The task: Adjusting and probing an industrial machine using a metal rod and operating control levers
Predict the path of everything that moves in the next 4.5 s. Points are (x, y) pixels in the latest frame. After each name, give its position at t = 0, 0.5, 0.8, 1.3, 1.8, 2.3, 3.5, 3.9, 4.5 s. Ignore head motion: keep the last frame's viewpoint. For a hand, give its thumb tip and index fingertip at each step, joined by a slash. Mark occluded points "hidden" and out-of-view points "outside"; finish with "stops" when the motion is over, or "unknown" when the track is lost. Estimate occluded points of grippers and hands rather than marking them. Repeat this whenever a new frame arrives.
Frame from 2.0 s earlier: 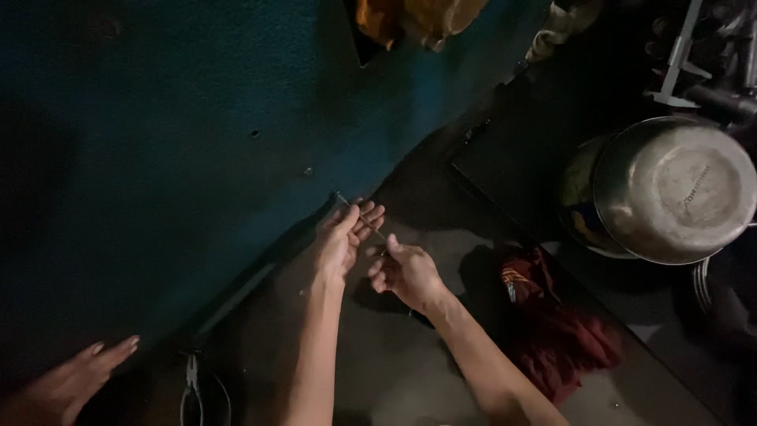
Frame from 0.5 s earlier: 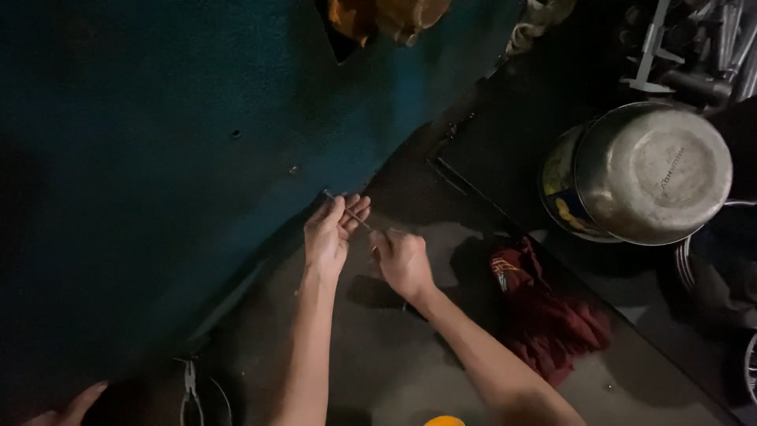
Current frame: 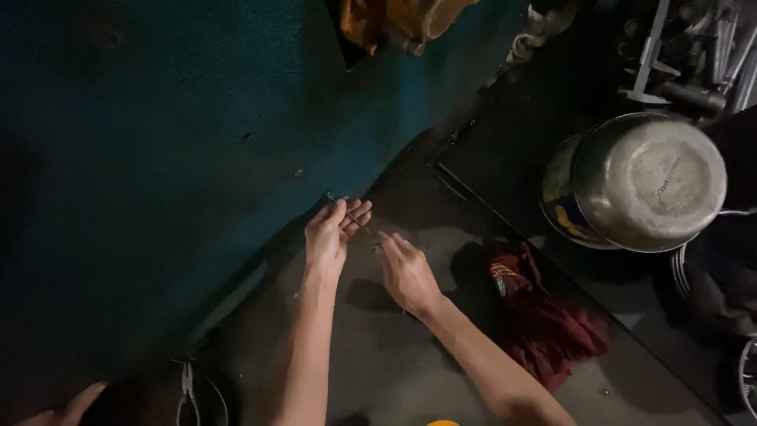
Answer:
long metal hex key: (357, 220) (355, 217) (357, 218) (355, 220) (357, 218) (353, 218) (358, 219) (361, 220) (442, 208)
left hand: (340, 201)/(346, 200) (343, 201)/(349, 198) (346, 198)/(350, 199) (341, 196)/(344, 198) (342, 196)/(348, 195) (342, 198)/(350, 195) (345, 196)/(348, 199) (347, 204)/(349, 205) (444, 302)/(441, 312)
right hand: (377, 248)/(375, 231) (374, 237)/(383, 240) (380, 232)/(375, 240) (382, 241)/(397, 224) (372, 244)/(373, 240) (372, 230)/(374, 255) (374, 244)/(386, 252) (383, 243)/(399, 258) (462, 233)/(456, 256)

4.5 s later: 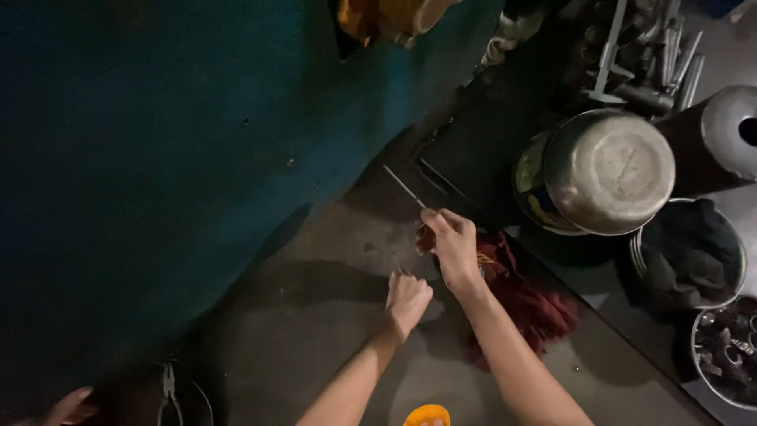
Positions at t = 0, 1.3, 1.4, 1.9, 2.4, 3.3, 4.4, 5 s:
long metal hex key: (409, 193) (393, 237) (393, 238) (390, 237) (351, 199) (298, 134) (311, 147) (299, 135)
small socket screw: hidden (351, 212) (353, 212) (352, 214) (311, 155) (253, 93) (267, 114) (249, 98)
left hand: (418, 288)/(415, 298) (350, 218)/(346, 209) (351, 218)/(348, 209) (349, 220)/(350, 211) (301, 165)/(309, 154) (242, 104)/(257, 97) (264, 128)/(277, 116) (244, 113)/(256, 102)
right hand: (429, 216)/(424, 238) (422, 257)/(420, 286) (420, 255)/(419, 285) (417, 252)/(422, 287) (377, 239)/(382, 244) (333, 174)/(344, 189) (350, 184)/(359, 192) (339, 175)/(346, 182)

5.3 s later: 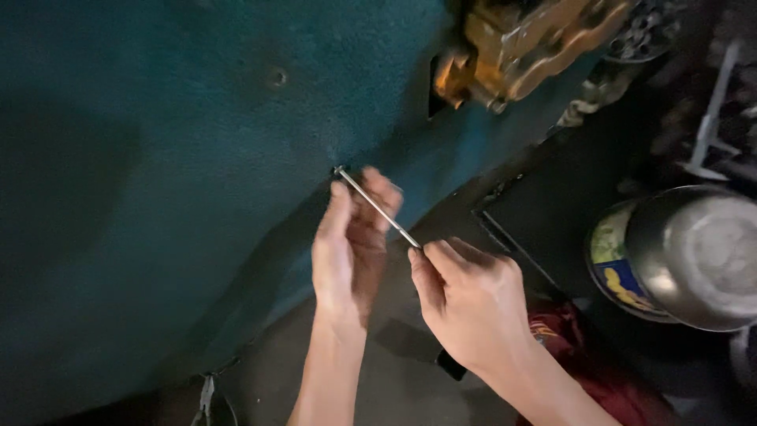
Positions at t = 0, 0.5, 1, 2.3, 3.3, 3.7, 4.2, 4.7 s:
long metal hex key: (381, 211) (379, 217) (369, 223) (384, 214) (378, 219) (380, 244) (376, 222) (407, 287)
small socket screw: (338, 170) (354, 158) (356, 161) (356, 161) (356, 158) (356, 171) (355, 186) (354, 201)
left hand: (339, 193)/(367, 183) (371, 198)/(379, 199) (357, 191)/(370, 198) (357, 184)/(370, 186) (355, 178)/(365, 185) (343, 172)/(368, 175) (339, 172)/(361, 169) (369, 257)/(384, 245)
right hand: (419, 259)/(427, 277) (405, 295)/(431, 237) (409, 270)/(398, 263) (421, 241)/(403, 278) (404, 260)/(406, 278) (409, 316)/(389, 259) (406, 281)/(406, 286) (444, 331)/(441, 330)

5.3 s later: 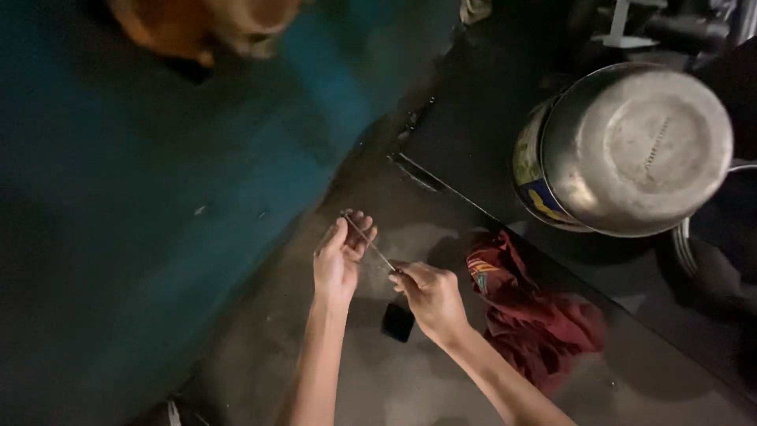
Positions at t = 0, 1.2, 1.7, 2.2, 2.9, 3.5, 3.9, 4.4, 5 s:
long metal hex key: (370, 243) (341, 212) stops
left hand: (338, 218)/(346, 219) (329, 206)/(330, 204) (335, 202)/(335, 202) (334, 200)/(334, 206) (328, 201)/(332, 201) (330, 201)/(333, 198) (329, 203)/(333, 201) (330, 199)/(332, 197) (335, 201)/(333, 202)
right hand: (395, 272)/(389, 271) (362, 221)/(371, 242) (370, 224)/(366, 234) (363, 226)/(367, 240) (367, 227)/(380, 235) (360, 231)/(364, 234) (362, 223)/(377, 233) (368, 236)/(369, 232) (365, 229)/(379, 235)

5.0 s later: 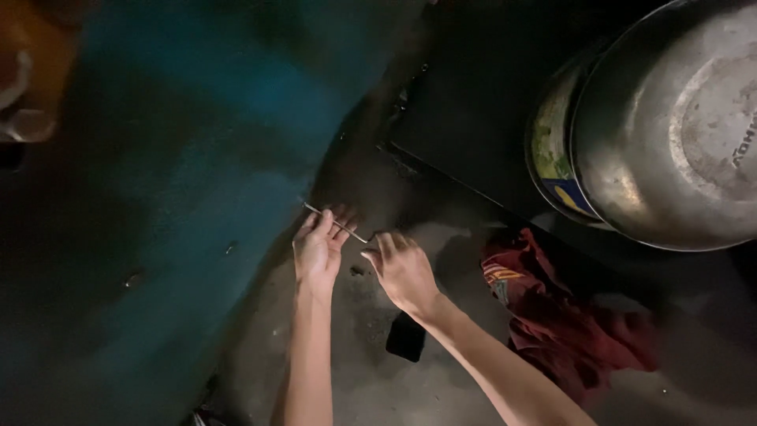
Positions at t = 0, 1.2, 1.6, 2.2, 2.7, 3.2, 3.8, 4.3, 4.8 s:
left hand: (328, 208)/(325, 209) (329, 205)/(328, 206) (327, 207)/(329, 206) (328, 206)/(331, 206) (326, 206)/(329, 205) (329, 207)/(335, 204) (326, 205)/(330, 204) (313, 202)/(325, 200) (310, 201)/(322, 199)
right hand: (362, 247)/(381, 251) (366, 242)/(382, 237) (370, 240)/(365, 241) (371, 232)/(374, 259) (365, 235)/(370, 256) (377, 231)/(372, 251) (354, 243)/(358, 270) (363, 241)/(380, 271) (370, 244)/(386, 271)

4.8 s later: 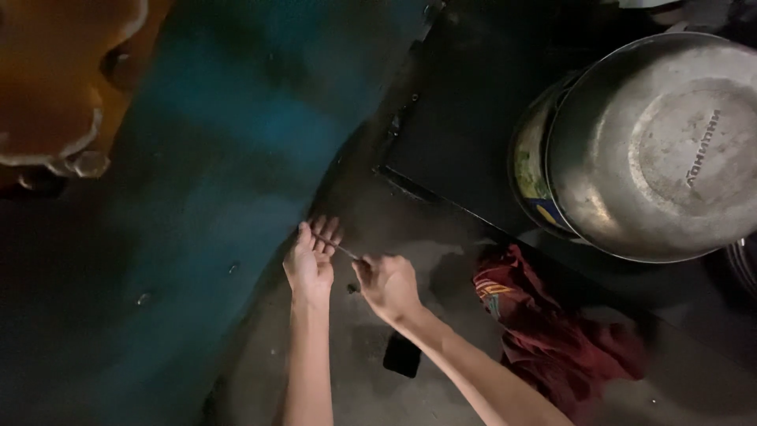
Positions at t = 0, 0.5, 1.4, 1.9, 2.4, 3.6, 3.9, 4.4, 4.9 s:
long metal hex key: (337, 246) (415, 273) (436, 317) (439, 317) (432, 303) (463, 386) (426, 403) outside outside
small dark screw with washer: hidden hidden hidden hidden hidden hidden (374, 399) outside outside
left hand: (301, 223)/(312, 220) (334, 279)/(334, 271) (426, 354)/(419, 341) (409, 379)/(407, 376) (423, 373)/(419, 344) (420, 377)/(421, 351) outside/(387, 403) outside outside
right hand: (356, 263)/(373, 288) (433, 287)/(452, 293) (452, 337)/(473, 345) (462, 328)/(484, 332) (466, 321)/(477, 323) (485, 405)/(507, 405) outside outside outside

